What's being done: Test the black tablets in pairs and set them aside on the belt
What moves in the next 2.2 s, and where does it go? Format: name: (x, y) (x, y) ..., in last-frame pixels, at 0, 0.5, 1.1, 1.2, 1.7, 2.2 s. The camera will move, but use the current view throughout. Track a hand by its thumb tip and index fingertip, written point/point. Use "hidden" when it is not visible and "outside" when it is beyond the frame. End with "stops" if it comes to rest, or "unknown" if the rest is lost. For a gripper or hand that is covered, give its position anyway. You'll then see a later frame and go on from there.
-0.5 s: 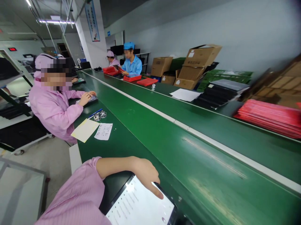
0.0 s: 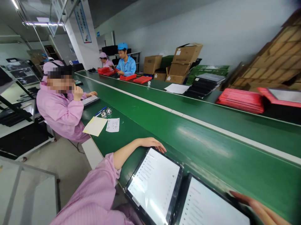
left hand: (164, 145)/(165, 152) (154, 144)/(159, 148) (143, 153)/(152, 142) (144, 155)/(152, 142) (146, 156)/(149, 140) (141, 175)/(153, 146)

